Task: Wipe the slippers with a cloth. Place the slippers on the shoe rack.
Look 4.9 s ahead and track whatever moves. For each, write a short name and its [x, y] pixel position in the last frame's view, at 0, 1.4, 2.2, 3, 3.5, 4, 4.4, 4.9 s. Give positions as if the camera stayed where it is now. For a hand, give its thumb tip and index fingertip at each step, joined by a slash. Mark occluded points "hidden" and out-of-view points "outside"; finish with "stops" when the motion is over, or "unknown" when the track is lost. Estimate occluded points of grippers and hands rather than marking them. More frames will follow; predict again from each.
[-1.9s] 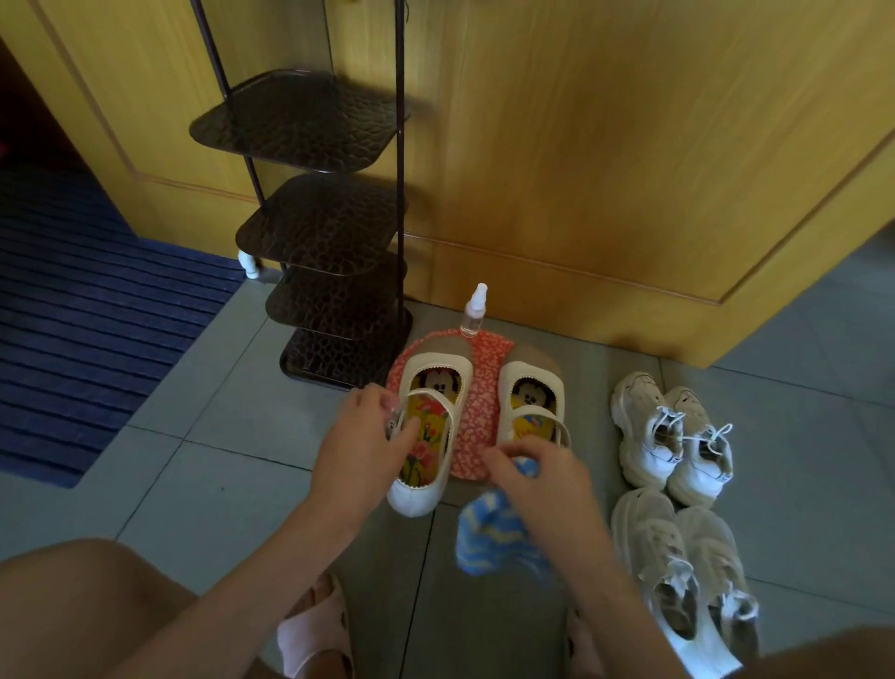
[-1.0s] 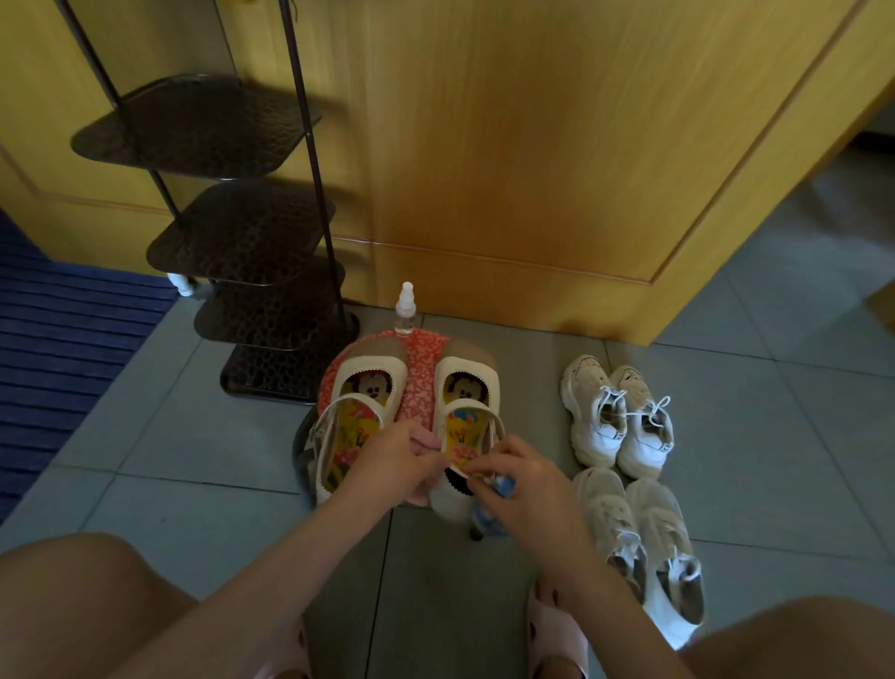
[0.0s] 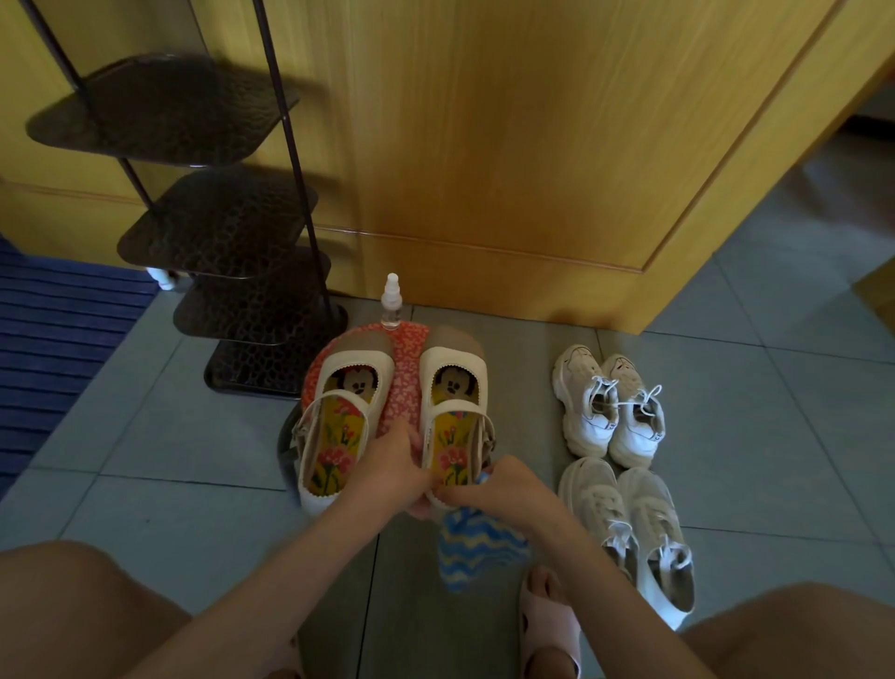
white strap slipper with cartoon insole: [343, 417] [343, 417] [343, 417] [343, 425] [344, 430] [242, 404] [67, 267] [50, 124]
white strap slipper with cartoon insole: [454, 417] [455, 422] [450, 423] [422, 429] [411, 430] [323, 402] [167, 258] [134, 118]
blue and white wavy-striped cloth: [477, 543] [488, 534] [492, 517] [454, 518] [440, 524] [364, 512] [240, 367] [200, 201]
left hand: [441, 472]/[423, 450] [446, 470]/[430, 454] [436, 437]/[411, 405] [324, 450]/[305, 432] [328, 465]/[326, 431] [202, 434]/[217, 394] [10, 263]/[30, 250] outside/[6, 105]
right hand: [435, 485]/[455, 483] [459, 465]/[479, 476] [453, 455]/[480, 462] [445, 457]/[466, 482] [439, 462]/[461, 482] [361, 430]/[392, 467] [234, 287]/[263, 301] [184, 135]/[200, 130]

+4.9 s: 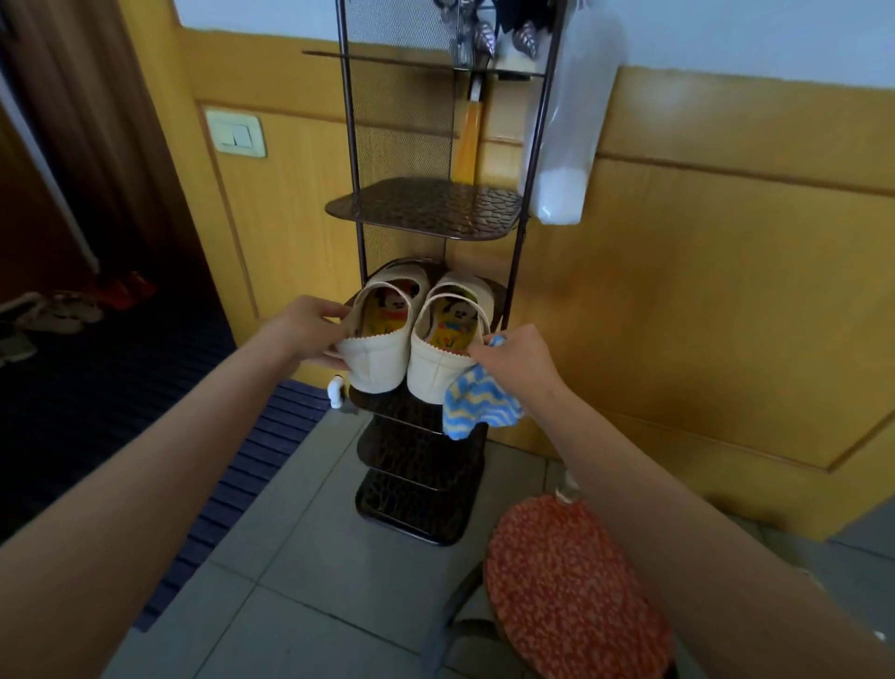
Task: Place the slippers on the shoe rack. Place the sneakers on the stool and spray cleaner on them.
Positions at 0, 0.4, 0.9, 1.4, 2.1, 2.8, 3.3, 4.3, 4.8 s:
white strap slipper with cartoon insole: [382, 330] [391, 324] [394, 318] [399, 299] [406, 286] [409, 294] stops
white strap slipper with cartoon insole: [449, 339] [450, 330] [450, 326] [451, 310] [455, 294] stops
blue and white wavy-striped cloth: [478, 400] [477, 381] [470, 375] [470, 359] [460, 372] [561, 379] [779, 498] outside outside
left hand: [362, 321]/[360, 318] [378, 309]/[376, 314] [403, 347]/[376, 301] [398, 317]/[379, 289] [405, 323]/[385, 279] [547, 355]/[545, 333] [764, 479]/[761, 460] outside outside
right hand: [473, 349]/[498, 355] [469, 335]/[497, 339] [476, 321]/[494, 337] [475, 292]/[490, 321] [426, 320]/[461, 302] [556, 330]/[568, 363] [778, 472]/[773, 461] outside outside

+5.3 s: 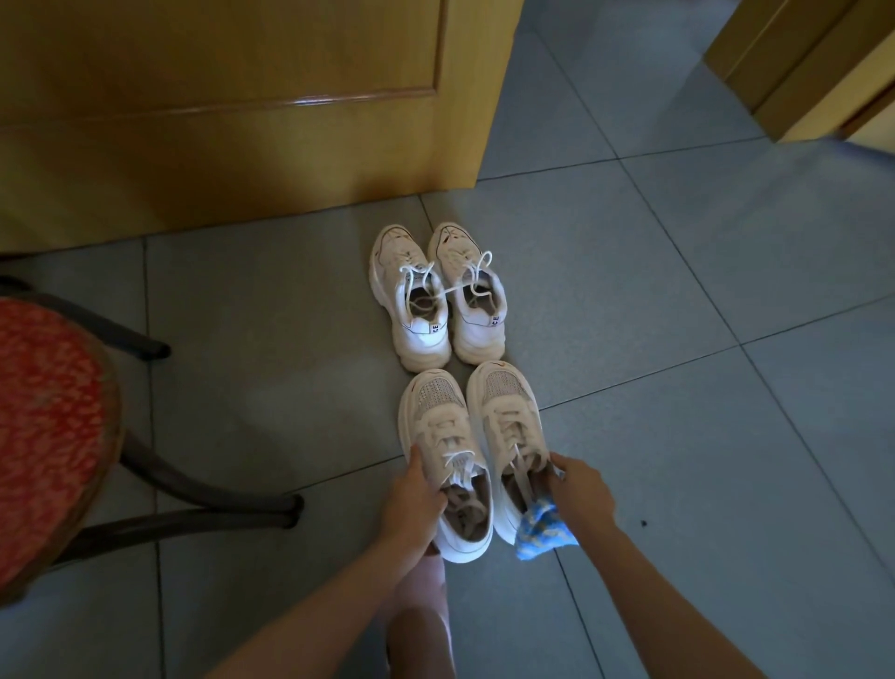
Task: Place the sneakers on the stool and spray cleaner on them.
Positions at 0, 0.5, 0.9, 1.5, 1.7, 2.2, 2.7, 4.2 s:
white mesh-toe sneaker: [446, 463] [453, 457] [438, 407] [43, 242] outside outside outside outside
white mesh-toe sneaker: [509, 448] [521, 446] [533, 409] [228, 208] outside outside outside [71, 446]
blue and white wavy-striped cloth: [543, 531] [557, 531] [574, 516] [397, 405] [179, 475] outside outside outside
left hand: [443, 493]/[425, 438] [440, 489]/[432, 434] [408, 448]/[415, 381] outside unknown
right hand: [550, 465]/[545, 453] [558, 470]/[547, 461] [571, 433]/[556, 424] [341, 215]/[294, 234] [14, 239]/outside outside outside outside

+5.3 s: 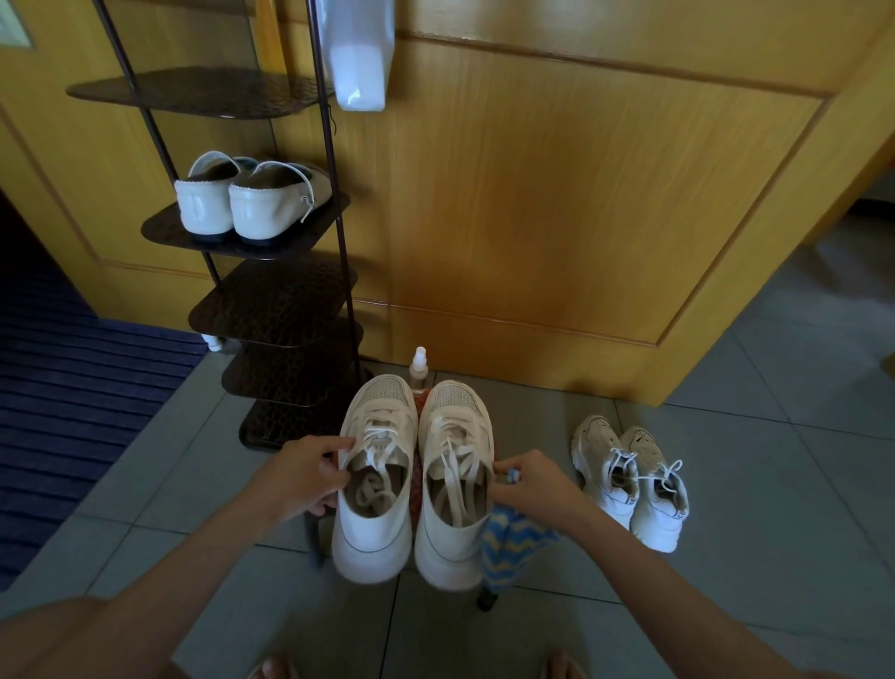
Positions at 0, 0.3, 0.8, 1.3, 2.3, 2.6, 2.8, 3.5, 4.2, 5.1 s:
blue and white wavy-striped cloth: [512, 540] [522, 536] [501, 362] [464, 295] [401, 305] [410, 316] [416, 319] [409, 334] stops
small clear spray bottle: [418, 370] [418, 370] [418, 370] [418, 370] [463, 320] [481, 320] [481, 319] [478, 355] [463, 355] [468, 360]
left hand: [352, 476]/[358, 438] [357, 474]/[358, 438] [417, 335]/[429, 328] [459, 269]/[450, 260] [403, 286]/[410, 283] [414, 295]/[420, 293] [420, 299]/[427, 297] [416, 313]/[420, 311] stops
right hand: [484, 489]/[476, 492] [477, 476]/[483, 486] [492, 325]/[490, 328] [467, 284]/[454, 282] [466, 309]/[442, 307] [482, 307]/[457, 302] [482, 308]/[458, 306] [478, 367]/[453, 345] [460, 372]/[439, 355] [473, 375]/[448, 360]

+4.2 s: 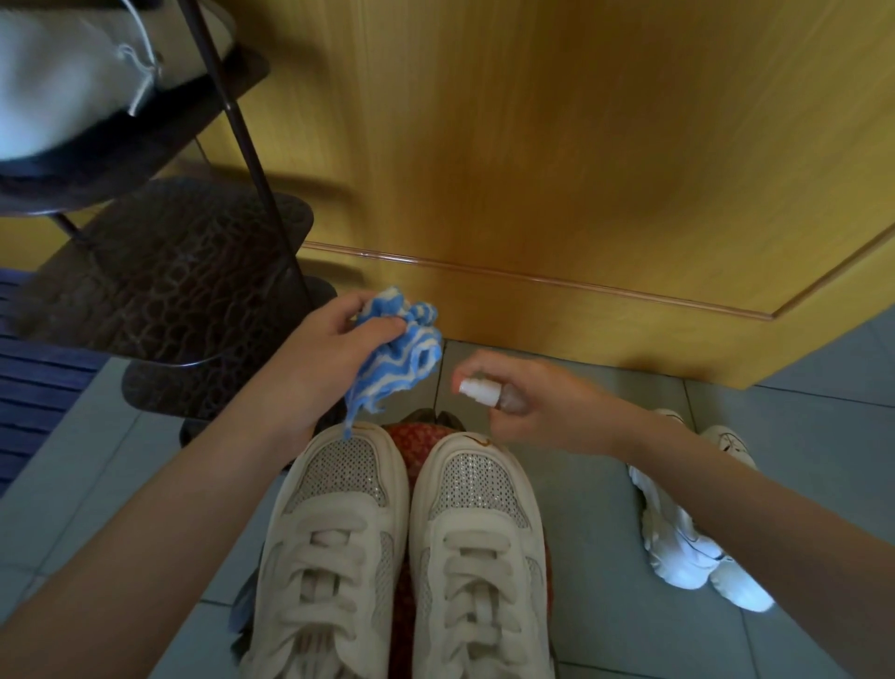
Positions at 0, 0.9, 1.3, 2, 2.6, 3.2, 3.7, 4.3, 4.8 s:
blue and white wavy-striped cloth: [394, 350] [391, 350] [396, 354] [397, 356] [278, 352] [249, 374] [216, 381] [245, 388] [293, 372]
small clear spray bottle: [494, 395] [501, 392] [532, 407] [569, 450] [415, 364] [390, 365] [330, 362] [419, 368] [470, 360]
left hand: [405, 314]/[413, 304] [400, 312]/[410, 299] [409, 318]/[420, 309] [410, 320]/[422, 310] [281, 308]/[301, 293] [241, 336]/[264, 317] [203, 340]/[226, 322] [238, 348]/[258, 332] [296, 331]/[307, 318]
right hand: [487, 423]/[448, 391] [508, 415]/[463, 389] [523, 428]/[488, 392] [552, 469]/[529, 425] [417, 393]/[374, 356] [391, 390]/[348, 357] [340, 385]/[285, 369] [418, 399]/[382, 369] [463, 378]/[452, 354]

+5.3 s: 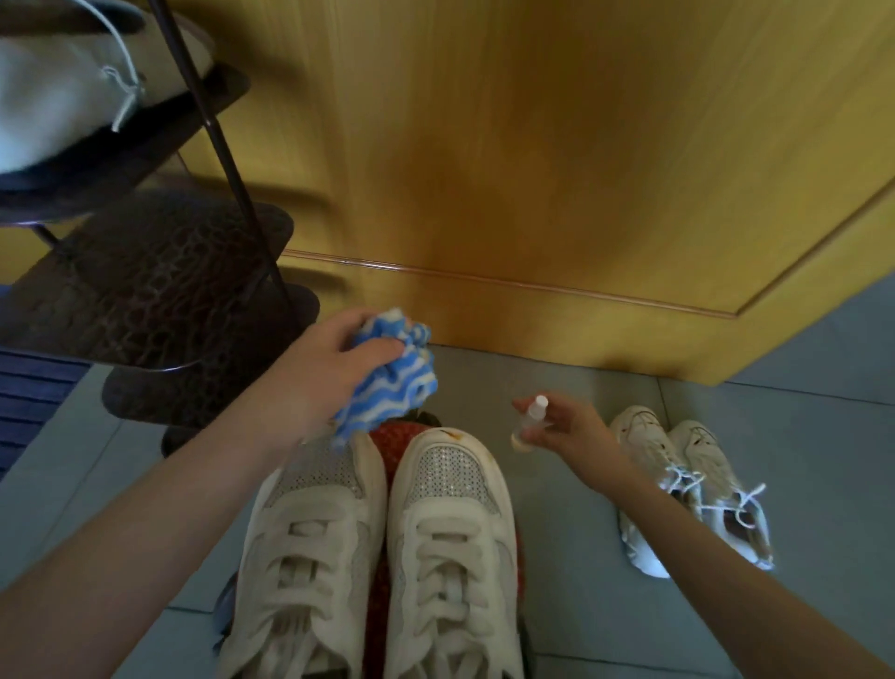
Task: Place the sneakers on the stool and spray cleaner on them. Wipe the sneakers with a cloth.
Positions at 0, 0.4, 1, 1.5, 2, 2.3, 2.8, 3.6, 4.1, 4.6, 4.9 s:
white mesh-toe sneaker: [452, 566] [452, 566] [452, 566] [452, 566] [452, 582] [444, 579] stops
blue and white wavy-striped cloth: [387, 375] [476, 373] [478, 374] [483, 374] [433, 417] [447, 420] [528, 507] [498, 462] [567, 489] [518, 489] [568, 567]
small clear spray bottle: [530, 423] [556, 468] [543, 507] [564, 519] stops
left hand: [404, 333]/[410, 319] [510, 352]/[509, 336] [508, 349]/[512, 331] [478, 325]/[501, 294] [522, 570]/[470, 467] [485, 529]/[445, 448] [485, 530]/[444, 419] [486, 532]/[445, 424] [486, 537]/[441, 427] [481, 538]/[433, 427] [484, 542]/[436, 433]
right hand: [517, 436]/[516, 411] [541, 483]/[544, 459] [536, 524]/[545, 482] [463, 368]/[470, 304] [445, 416]/[406, 396] [461, 423]/[432, 404] [535, 521]/[505, 496] [512, 495]/[482, 461] [564, 467]/[562, 460] [540, 519]/[501, 472] [581, 563]/[543, 553]

